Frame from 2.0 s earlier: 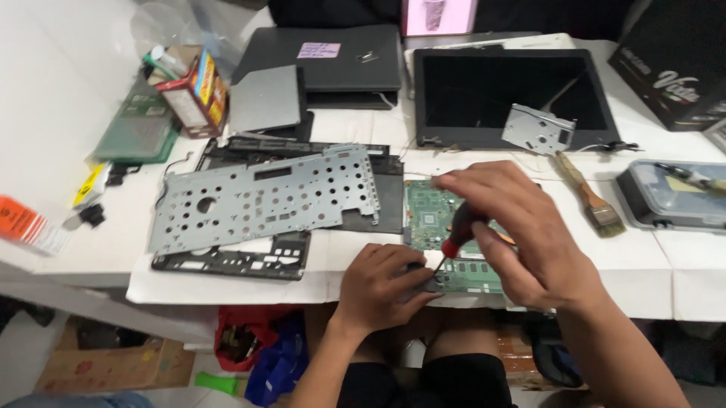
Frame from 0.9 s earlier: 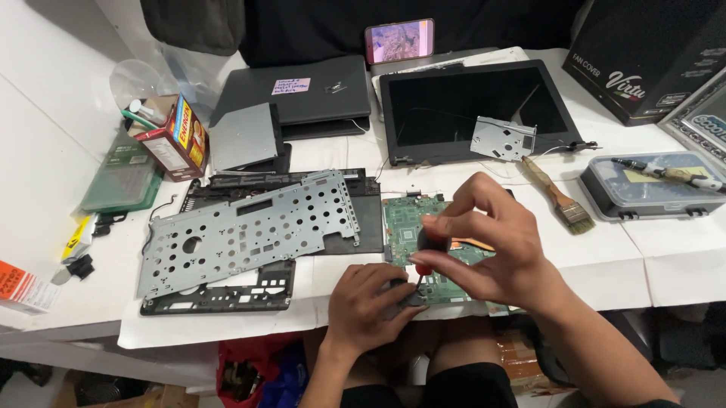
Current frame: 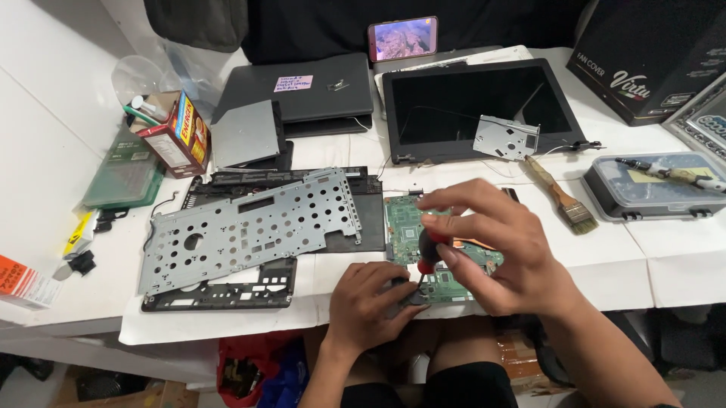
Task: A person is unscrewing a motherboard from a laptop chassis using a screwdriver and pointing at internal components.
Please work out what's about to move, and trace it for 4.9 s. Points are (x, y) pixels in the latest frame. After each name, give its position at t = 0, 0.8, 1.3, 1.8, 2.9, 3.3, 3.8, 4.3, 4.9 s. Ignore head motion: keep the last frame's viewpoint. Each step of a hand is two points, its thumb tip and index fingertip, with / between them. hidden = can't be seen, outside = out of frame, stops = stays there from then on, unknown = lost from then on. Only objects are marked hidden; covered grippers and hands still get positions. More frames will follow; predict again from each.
right hand: (444, 246)/(427, 227) (443, 241)/(429, 221) (431, 242)/(413, 211) (458, 246)/(430, 221) (426, 253)/(433, 204) (427, 253)/(419, 219) (417, 259)/(414, 223) (430, 253)/(426, 219) (444, 251)/(416, 225)

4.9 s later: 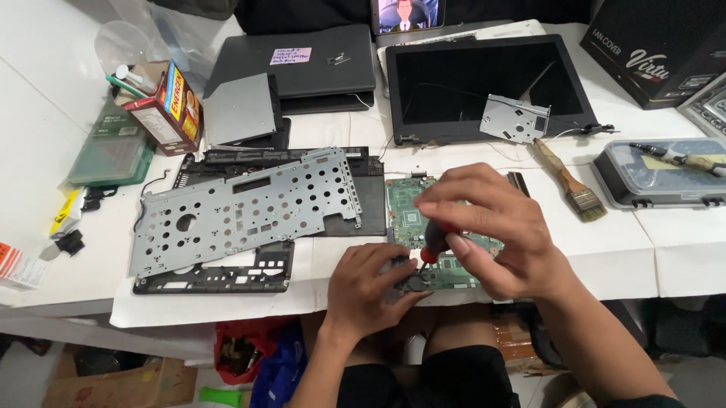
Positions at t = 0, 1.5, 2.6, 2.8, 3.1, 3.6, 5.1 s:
red and black screwdriver: (431, 250) (422, 247) (434, 252) (438, 252) (438, 252) (445, 243) (435, 255)
right hand: (451, 239)/(423, 210) (414, 226)/(408, 201) (434, 244)/(426, 218) (446, 254)/(442, 229) (450, 257)/(447, 246) (441, 231)/(468, 216) (451, 257)/(446, 256)

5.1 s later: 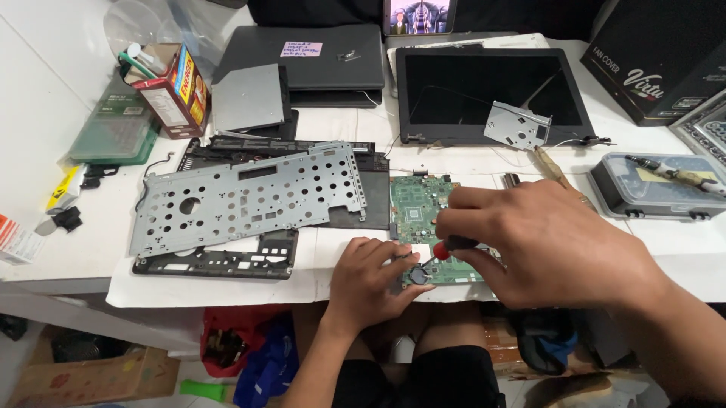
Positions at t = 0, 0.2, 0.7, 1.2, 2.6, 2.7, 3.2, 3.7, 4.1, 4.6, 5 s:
right hand: (458, 251)/(453, 250) (458, 250)/(452, 251) (452, 246)/(457, 238) (445, 244)/(458, 241) (437, 240)/(455, 227) (436, 240)/(458, 227) (458, 250)/(444, 226) (440, 244)/(460, 235) (440, 243)/(459, 215) (451, 244)/(462, 229) (439, 239)/(453, 231)

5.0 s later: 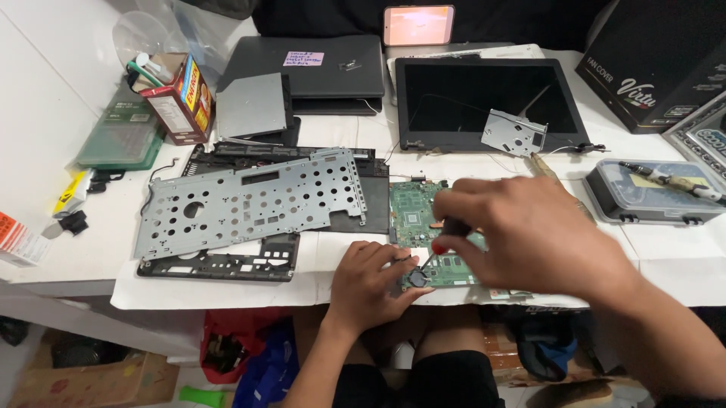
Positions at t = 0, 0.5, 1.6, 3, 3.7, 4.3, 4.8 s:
red and black screwdriver: (440, 246) (482, 112) (495, 133) (547, 102) (528, 113) (451, 129) (446, 133)
left hand: (432, 288)/(413, 265) (435, 294)/(417, 252) (433, 288)/(409, 249) (418, 168)/(415, 176) (420, 154)/(412, 168) (388, 107)/(392, 127) (382, 105)/(388, 121)
right hand: (435, 241)/(449, 233) (509, 104)/(519, 94) (517, 106)/(528, 112) (608, 80)/(606, 89) (577, 81)/(578, 92) (474, 144)/(496, 129) (463, 149)/(471, 131)

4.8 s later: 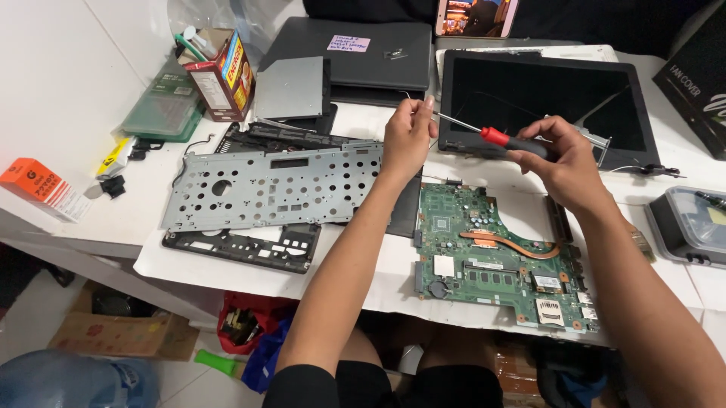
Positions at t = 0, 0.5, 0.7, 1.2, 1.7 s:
left hand: (430, 99)/(434, 118) (423, 102)/(427, 110) (425, 103)/(426, 113) (432, 105)/(433, 116) (454, 110)/(454, 119)
right hand: (513, 157)/(525, 138) (496, 163)/(511, 144) (497, 162)/(510, 143) (513, 144)/(518, 138) (520, 138)/(521, 135)

